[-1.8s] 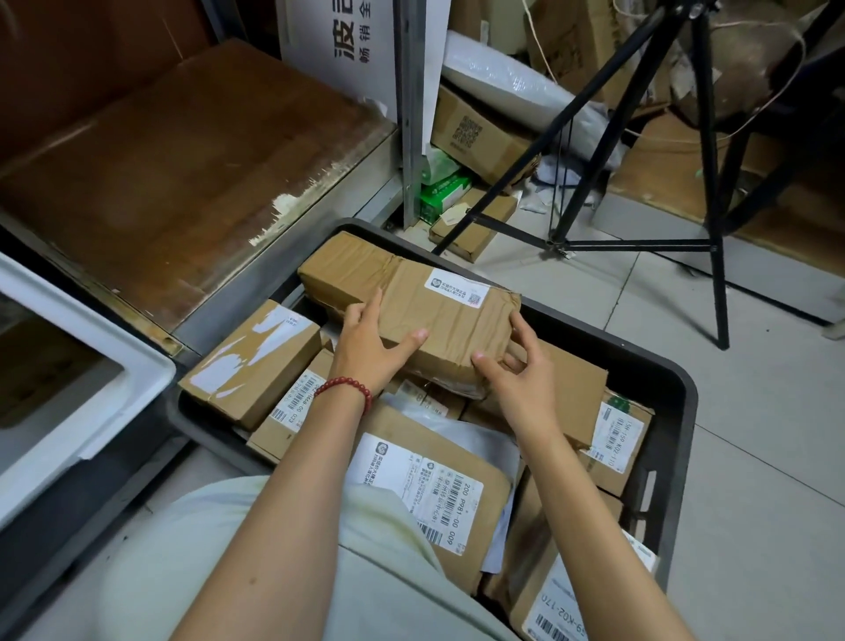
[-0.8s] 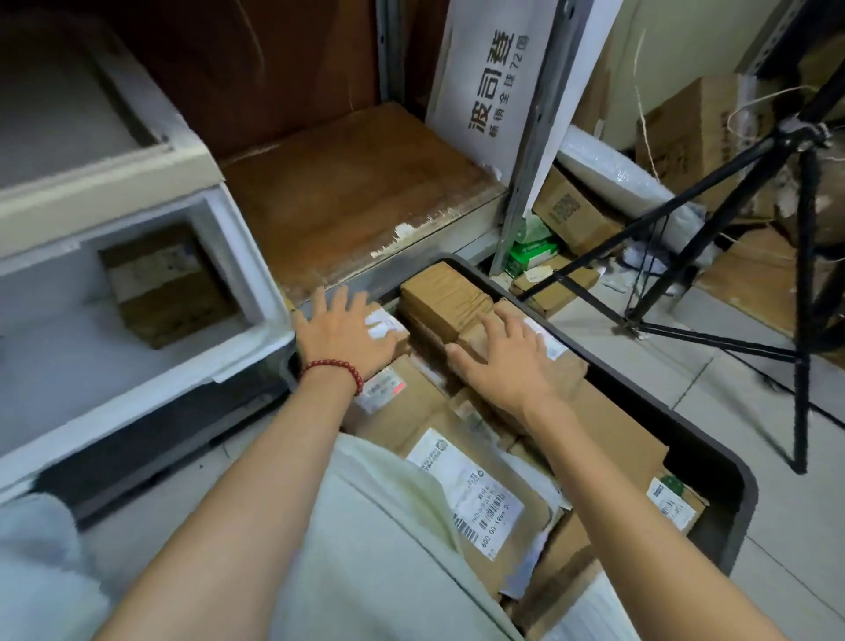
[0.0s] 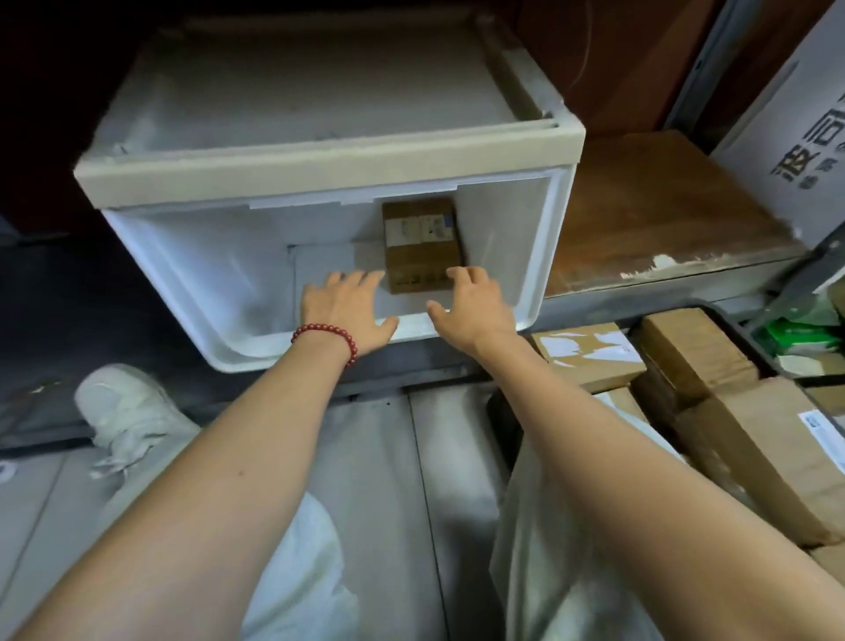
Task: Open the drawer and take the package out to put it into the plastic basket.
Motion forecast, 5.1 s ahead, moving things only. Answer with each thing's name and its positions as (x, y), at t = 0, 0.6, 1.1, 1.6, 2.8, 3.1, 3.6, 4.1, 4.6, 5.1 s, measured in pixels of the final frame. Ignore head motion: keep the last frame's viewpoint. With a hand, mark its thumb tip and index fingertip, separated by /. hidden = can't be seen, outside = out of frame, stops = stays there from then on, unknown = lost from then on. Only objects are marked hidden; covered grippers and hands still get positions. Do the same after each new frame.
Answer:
small taped brown package with white and blue label: (421, 243) (421, 243) (416, 253) (405, 276) (354, 347) (372, 339) (341, 337) (349, 328) (341, 331) (352, 328)
left hand: (396, 309)/(381, 259) (399, 286)/(386, 248) (404, 274)/(366, 257) (381, 253)/(359, 264) (318, 377)/(286, 357) (342, 355)/(310, 322) (290, 355)/(283, 330) (297, 381)/(274, 334) (332, 355)/(289, 332) (319, 334)/(281, 297)
right hand: (429, 297)/(450, 266) (425, 270)/(445, 245) (434, 265)/(447, 264) (423, 256)/(430, 261) (402, 336)/(416, 321) (430, 343)/(419, 332) (436, 301)/(401, 320) (429, 317)/(401, 331) (429, 305)/(401, 325) (416, 311)/(405, 280)

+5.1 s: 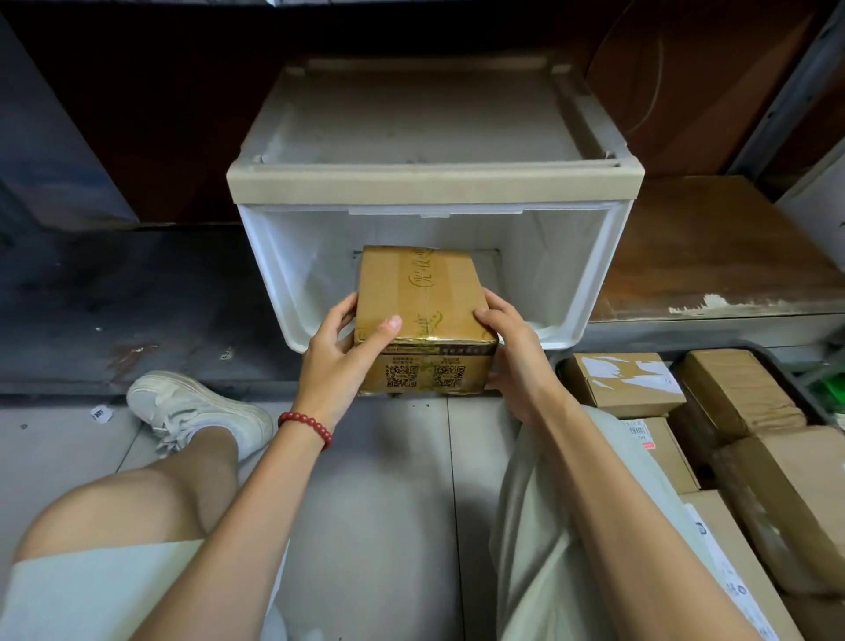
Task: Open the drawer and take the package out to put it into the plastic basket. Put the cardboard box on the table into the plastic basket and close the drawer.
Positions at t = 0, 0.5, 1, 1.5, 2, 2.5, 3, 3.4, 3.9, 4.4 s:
small taped brown package with white and blue label: (424, 317) (532, 324) (734, 424) (689, 446) (701, 458) stops
left hand: (397, 319)/(366, 288) (533, 351)/(475, 304) (786, 485)/(664, 380) (727, 509)/(646, 419) (708, 482)/(640, 395) (563, 211)/(526, 125) outside outside outside unknown
right hand: (475, 312)/(467, 286) (601, 322)/(584, 291) (817, 437)/(796, 406) (764, 457)/(752, 430) (773, 445)/(788, 407) (725, 175)/(781, 90) outside outside outside outside

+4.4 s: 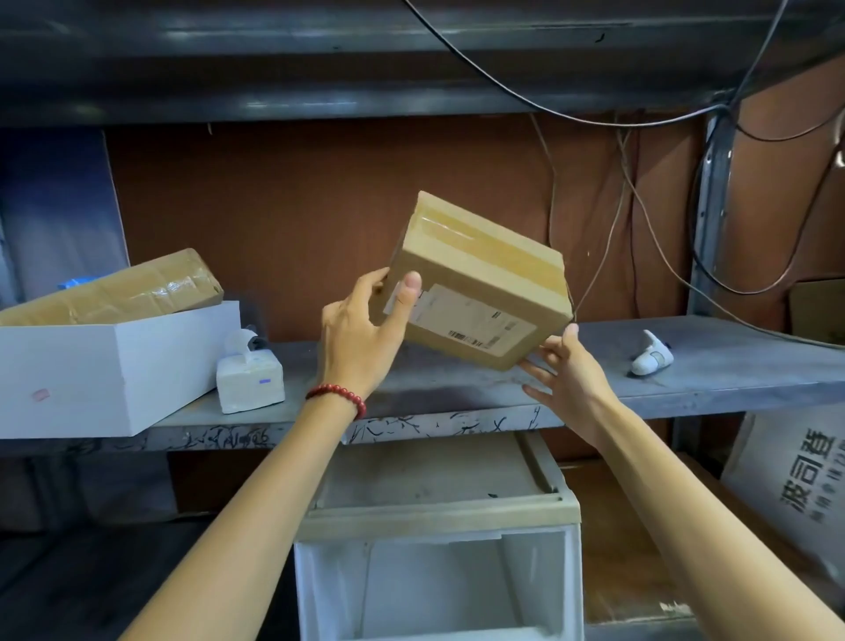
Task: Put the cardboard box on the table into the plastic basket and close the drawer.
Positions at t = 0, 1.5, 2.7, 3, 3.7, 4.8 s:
tan cardboard box with large white shipping label: (475, 282) outside outside outside outside hidden
left hand: (414, 280)/(397, 273) (793, 533)/(747, 458) outside outside outside/(715, 590) (409, 543)/(404, 503)
right hand: (566, 323)/(523, 339) outside unknown

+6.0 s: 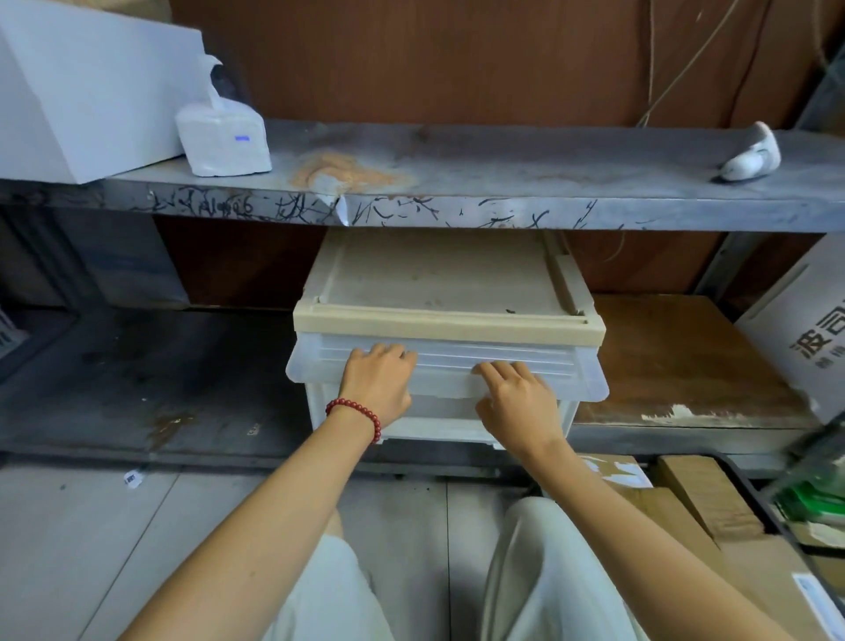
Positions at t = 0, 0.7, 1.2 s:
translucent ribbed plastic drawer door: (446, 371) (449, 429) (439, 412)
left hand: (403, 381)/(409, 353) (416, 497)/(418, 456) (412, 495)/(417, 449)
right hand: (492, 416)/(480, 383) (489, 503)/(481, 456) (468, 522)/(471, 458)

